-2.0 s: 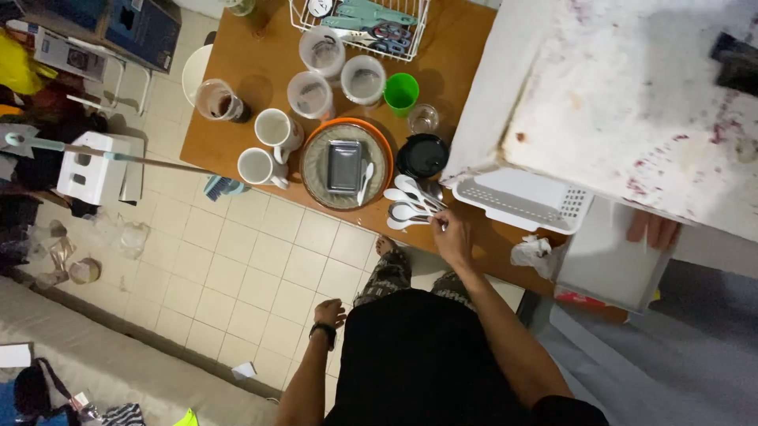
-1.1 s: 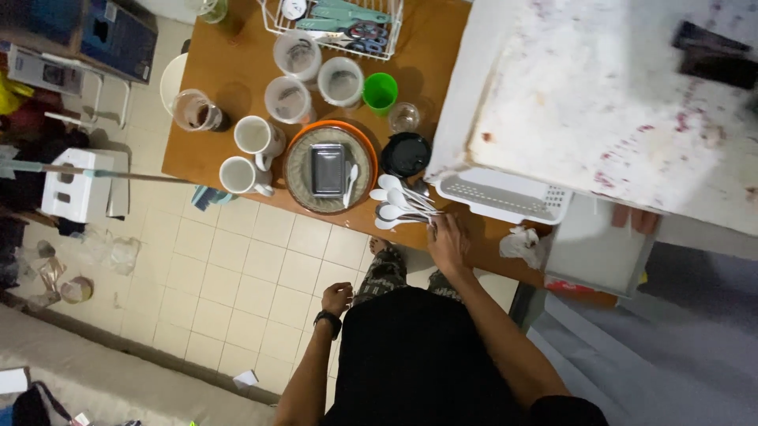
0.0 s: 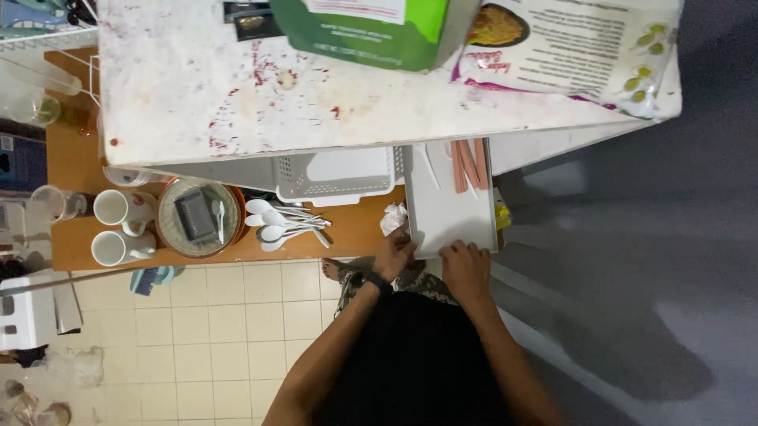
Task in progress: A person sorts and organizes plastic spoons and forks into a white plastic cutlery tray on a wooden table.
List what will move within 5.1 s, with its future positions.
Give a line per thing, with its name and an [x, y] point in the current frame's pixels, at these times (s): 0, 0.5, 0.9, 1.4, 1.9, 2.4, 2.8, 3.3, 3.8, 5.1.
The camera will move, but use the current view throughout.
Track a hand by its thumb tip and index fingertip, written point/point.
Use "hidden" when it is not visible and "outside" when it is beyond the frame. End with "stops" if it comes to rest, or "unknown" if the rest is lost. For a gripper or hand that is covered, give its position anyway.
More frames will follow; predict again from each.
grey rectangular tray: [450, 196] [452, 227] [452, 228] [452, 227] [452, 208] [449, 185] [436, 187] [436, 187] [436, 187] [452, 185]
white plastic spoon: [428, 163] [428, 163] [429, 198] [428, 205] [437, 216] [425, 227] [300, 241] [243, 222] [258, 224] [284, 226]
left hand: [418, 240]/[408, 221] [424, 298]/[419, 279] [420, 297]/[415, 277] [421, 297]/[416, 276] [417, 264]/[411, 251] [410, 216]/[403, 202] [358, 268]/[360, 263] [276, 337]/[277, 337] [272, 322]/[274, 320] unknown
right hand: [444, 248]/[444, 255] [436, 231]/[442, 222] [433, 218]/[436, 224] [428, 216]/[432, 224] [435, 229]/[439, 227] [439, 243]/[444, 240] [345, 250]/[343, 244] [287, 236]/[283, 231] [291, 237]/[285, 230] [451, 231]/[450, 224]

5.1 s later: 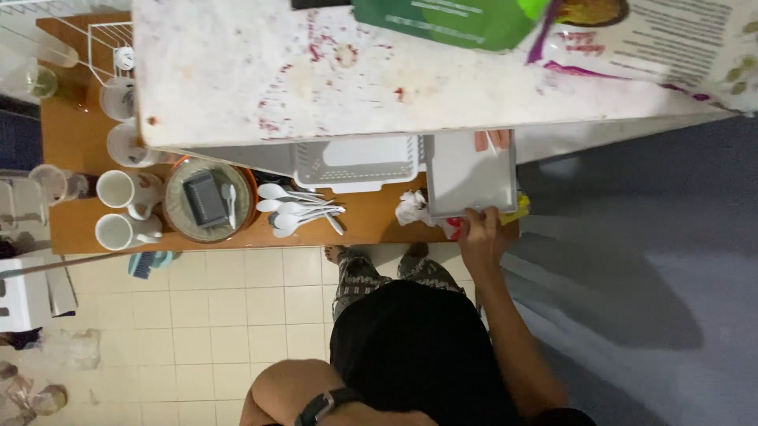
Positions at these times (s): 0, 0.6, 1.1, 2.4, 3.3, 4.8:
grey rectangular tray: [471, 173] [466, 187] [463, 201] [460, 224] [468, 160] [447, 176]
pink plastic spoon: [506, 166] [506, 166] [506, 166] [483, 203] [476, 218] [238, 245]
right hand: [468, 219]/[467, 212] [462, 251]/[463, 257] [463, 260]/[459, 259] [463, 223]/[468, 223] [469, 238]/[475, 234] [299, 240]/[303, 239]

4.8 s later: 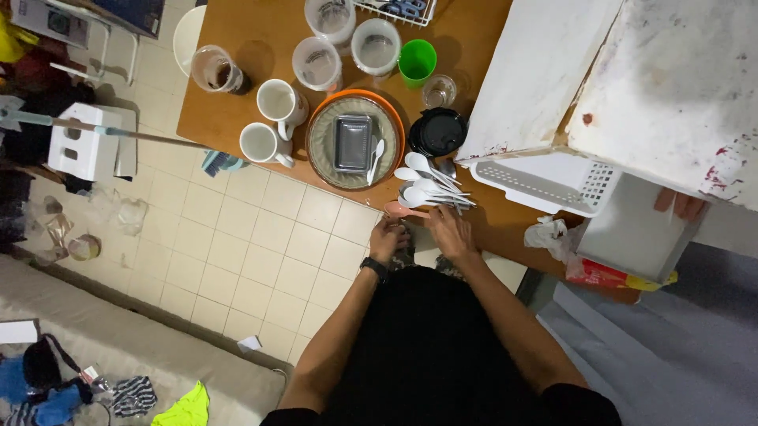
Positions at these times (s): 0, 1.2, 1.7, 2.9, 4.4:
grey rectangular tray: [643, 227] [643, 227] [643, 227] [640, 254] [638, 256]
left hand: [402, 226]/[399, 220] [416, 226]/[410, 214] [429, 232]/[424, 225] [553, 291]/[546, 266] [551, 291]/[546, 268]
right hand: [433, 220]/[435, 219] [442, 220]/[447, 214] [459, 229]/[464, 223] [579, 306]/[579, 299] [620, 274]/[628, 279]

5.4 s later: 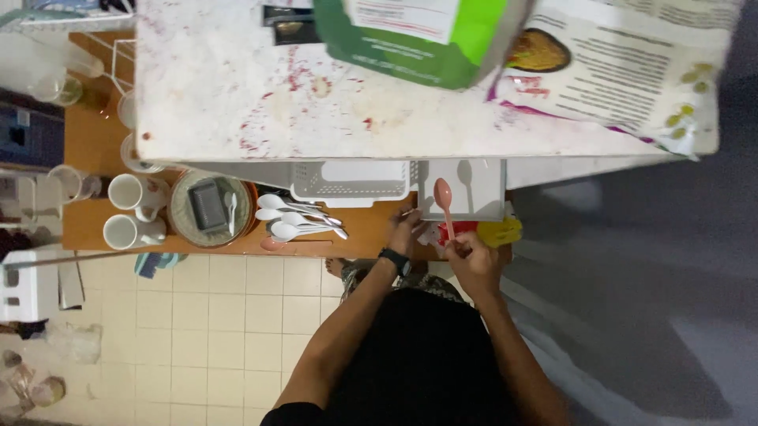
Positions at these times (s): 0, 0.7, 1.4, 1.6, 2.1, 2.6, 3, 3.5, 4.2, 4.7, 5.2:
grey rectangular tray: [462, 189] [455, 186] [455, 186] [455, 186] [455, 186] [455, 186] [455, 186] [460, 180] [457, 207] [454, 235] [455, 232]
pink plastic spoon: [445, 207] [302, 245] [285, 244] [287, 243] [285, 232] stops
pink plastic spoon: [486, 186] [486, 186] [486, 186] [486, 186] [486, 186] [486, 186] [486, 186] [486, 186] [486, 186] [486, 186] [472, 198]
left hand: [422, 206]/[415, 205] [309, 265]/[309, 260] [289, 254]/[290, 253] [287, 250]/[290, 250] [281, 242]/[283, 240] [294, 248]/[295, 243] [339, 265]/[341, 263] [408, 238]/[406, 227] [421, 260]/[412, 240] [416, 305]/[411, 281] [417, 304]/[411, 283]
right hand: [448, 244]/[455, 242] [321, 257]/[327, 257] [299, 246]/[309, 243] [300, 244]/[308, 241] [297, 239]/[305, 235] [303, 243]/[310, 238] [379, 241]/[381, 240] [449, 223]/[451, 225] [455, 250]/[462, 252] [463, 221]/[473, 221] [462, 225]/[469, 230]

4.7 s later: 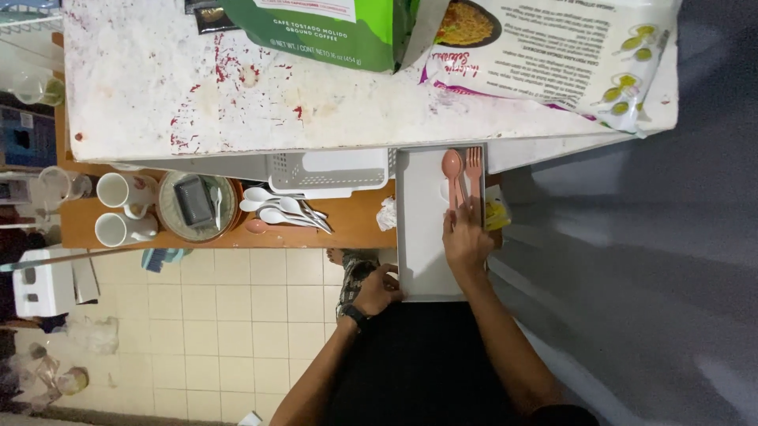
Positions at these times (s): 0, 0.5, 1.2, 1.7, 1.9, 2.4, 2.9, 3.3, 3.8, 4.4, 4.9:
grey rectangular tray: [441, 222] [442, 220] [443, 216] [446, 193] [444, 185] [443, 167] [441, 162] stops
pink plastic spoon: [451, 181] [449, 184] [438, 195] [442, 201] [442, 203] [423, 209] [310, 234] [308, 216] [320, 214] [326, 214] [326, 214]
left hand: [405, 295]/[400, 271] [405, 293]/[400, 272] [404, 288]/[401, 265] [405, 246]/[400, 232] [407, 225]/[401, 213] [402, 196]/[398, 194] [321, 260]/[323, 252] [284, 261]/[281, 245] [287, 269]/[286, 250] [312, 267]/[317, 257] [389, 238]/[389, 232]
right hand: [446, 208]/[458, 208] [450, 212]/[457, 216] [448, 224]/[459, 209] [450, 232]/[454, 227] [452, 236]/[455, 232] [438, 243]/[443, 236] [340, 252]/[344, 247] [330, 232]/[338, 230] [336, 230]/[338, 227] [385, 232]/[384, 226] [440, 213]/[440, 203]

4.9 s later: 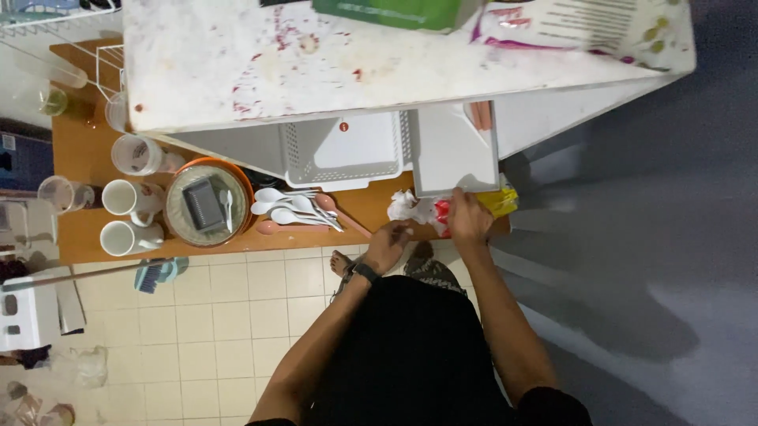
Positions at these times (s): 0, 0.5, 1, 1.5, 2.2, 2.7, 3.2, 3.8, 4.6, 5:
grey rectangular tray: [455, 149] [456, 180] [449, 199] [451, 203] [458, 188] [460, 172] [457, 157] stops
white plastic spoon: [471, 125] [471, 125] [489, 168] [474, 177] [475, 184] [452, 195] [338, 233] [298, 211] [318, 210] [318, 210]
left hand: [410, 227]/[408, 224] [421, 231]/[411, 217] [418, 261]/[411, 241] [421, 263]/[412, 245] [423, 229]/[416, 217] [423, 203]/[416, 191] [365, 258]/[364, 251] [305, 269]/[307, 261] [336, 280]/[340, 281] outside
right hand: [455, 202]/[455, 193] [457, 245]/[462, 252] [469, 201]/[471, 197] [465, 200]/[468, 196] [469, 207]/[472, 208] [458, 213]/[460, 214] [362, 241]/[366, 238] [325, 215]/[330, 217] [364, 225]/[366, 225] [452, 219]/[456, 202]

